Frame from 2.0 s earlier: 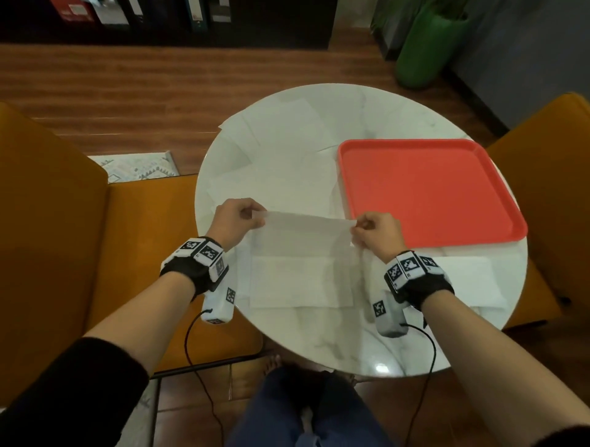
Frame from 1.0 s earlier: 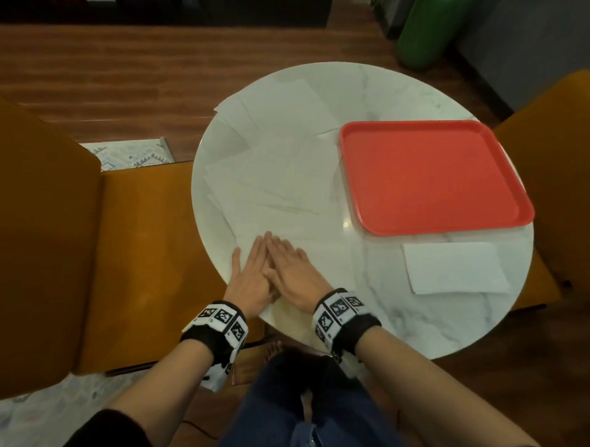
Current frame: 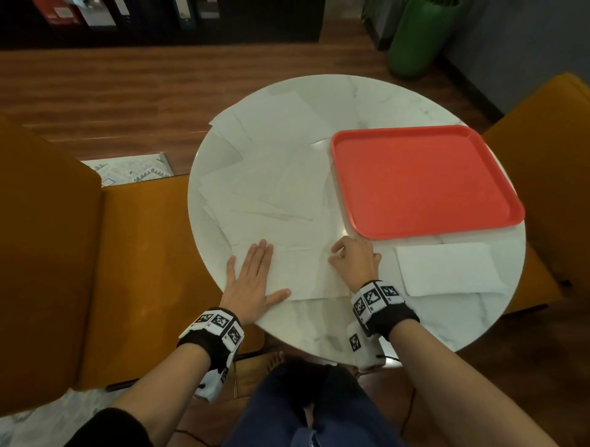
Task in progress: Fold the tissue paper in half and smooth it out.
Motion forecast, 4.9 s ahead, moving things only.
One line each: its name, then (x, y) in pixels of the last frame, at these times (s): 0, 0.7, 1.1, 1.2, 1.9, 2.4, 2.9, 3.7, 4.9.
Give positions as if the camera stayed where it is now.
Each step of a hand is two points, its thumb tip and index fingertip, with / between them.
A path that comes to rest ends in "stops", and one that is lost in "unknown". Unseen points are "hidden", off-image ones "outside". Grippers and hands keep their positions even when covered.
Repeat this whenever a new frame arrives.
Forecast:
white tissue paper: (300, 273) (336, 256) (428, 248) (453, 253) (454, 262) stops
white tissue paper: hidden hidden hidden hidden hidden hidden hidden (281, 193) (289, 267)
left hand: (289, 288)/(268, 245) (330, 248)/(328, 247) (353, 242)/(359, 241) (313, 252)/(318, 250) unknown
right hand: (333, 256)/(334, 249) (360, 239)/(364, 237) (460, 249)/(452, 250) (483, 254)/(488, 261) unknown

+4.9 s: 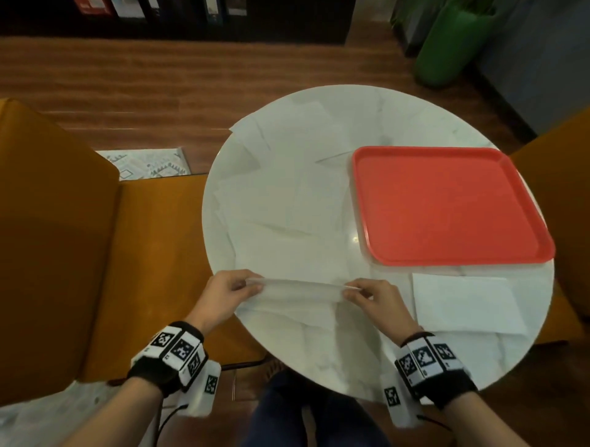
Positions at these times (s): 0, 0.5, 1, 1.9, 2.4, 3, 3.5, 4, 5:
white tissue paper: (301, 289) (294, 260) (295, 261) (301, 250) (399, 267) (440, 288) (470, 304) stops
white tissue paper: hidden hidden hidden hidden hidden hidden hidden (289, 241) (321, 232)
left hand: (263, 285)/(268, 283) (262, 249)/(248, 225) (279, 298)/(263, 262) (298, 272)/(307, 253) (342, 250)/(353, 252) unknown
right hand: (344, 292)/(340, 291) (340, 246)/(343, 231) (279, 299)/(281, 269) (347, 267)/(343, 261) (444, 252)/(435, 246) unknown

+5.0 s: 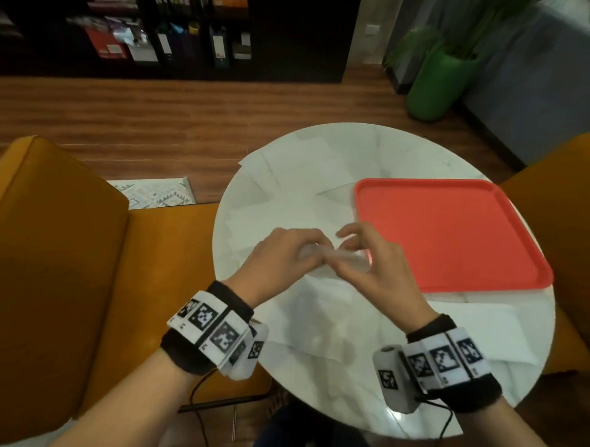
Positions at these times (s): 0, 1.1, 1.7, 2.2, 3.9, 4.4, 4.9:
white tissue paper: (327, 260) (305, 319) (290, 287) (294, 291) hidden (473, 329) (473, 329)
white tissue paper: hidden hidden hidden hidden (289, 320) (289, 320) (302, 310)
left hand: (324, 255)/(329, 248) (258, 316)/(278, 315) (263, 295)/(243, 270) (284, 320)/(269, 284) unknown
right hand: (328, 259)/(334, 239) (358, 320)/(353, 317) (337, 265)/(337, 245) (315, 327)/(314, 299) unknown

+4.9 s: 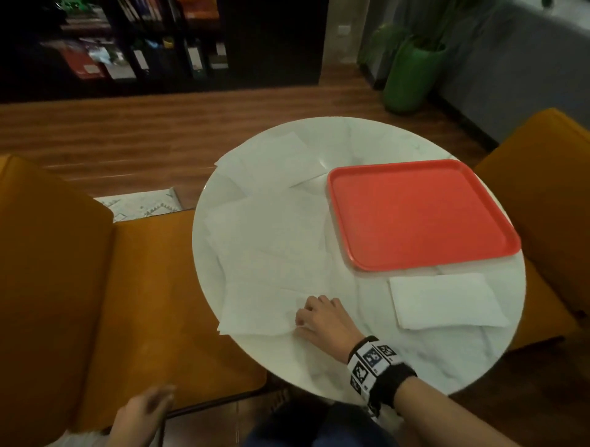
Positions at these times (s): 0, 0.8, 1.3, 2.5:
white tissue paper: (282, 293) (300, 266) (292, 297) (291, 297)

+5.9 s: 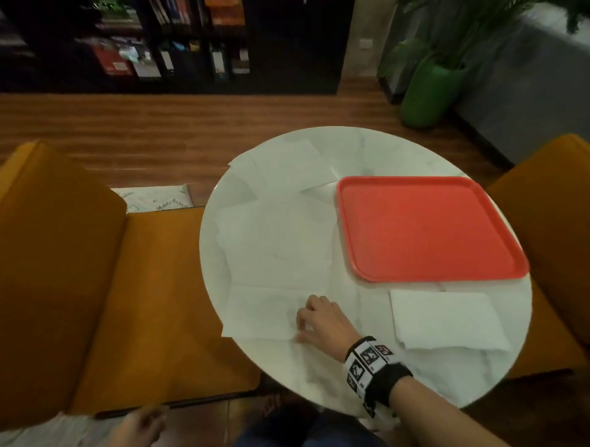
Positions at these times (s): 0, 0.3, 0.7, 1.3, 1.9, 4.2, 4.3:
white tissue paper: hidden (268, 310) (299, 287) (299, 316) (295, 301) hidden hidden

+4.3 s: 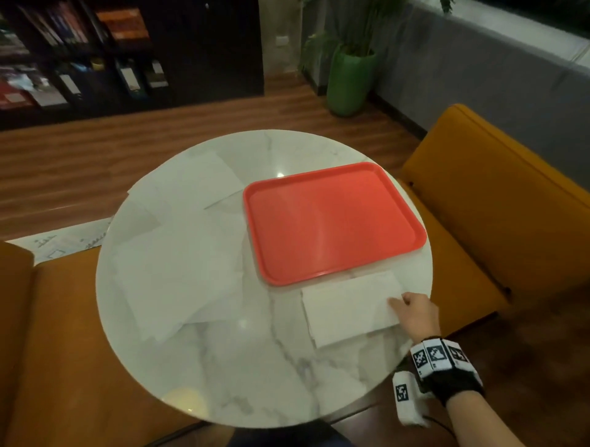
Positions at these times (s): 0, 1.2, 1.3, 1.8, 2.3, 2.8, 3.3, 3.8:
white tissue paper: hidden (201, 266) (201, 267) (200, 262) (190, 230) (202, 290) (208, 285) (206, 291)

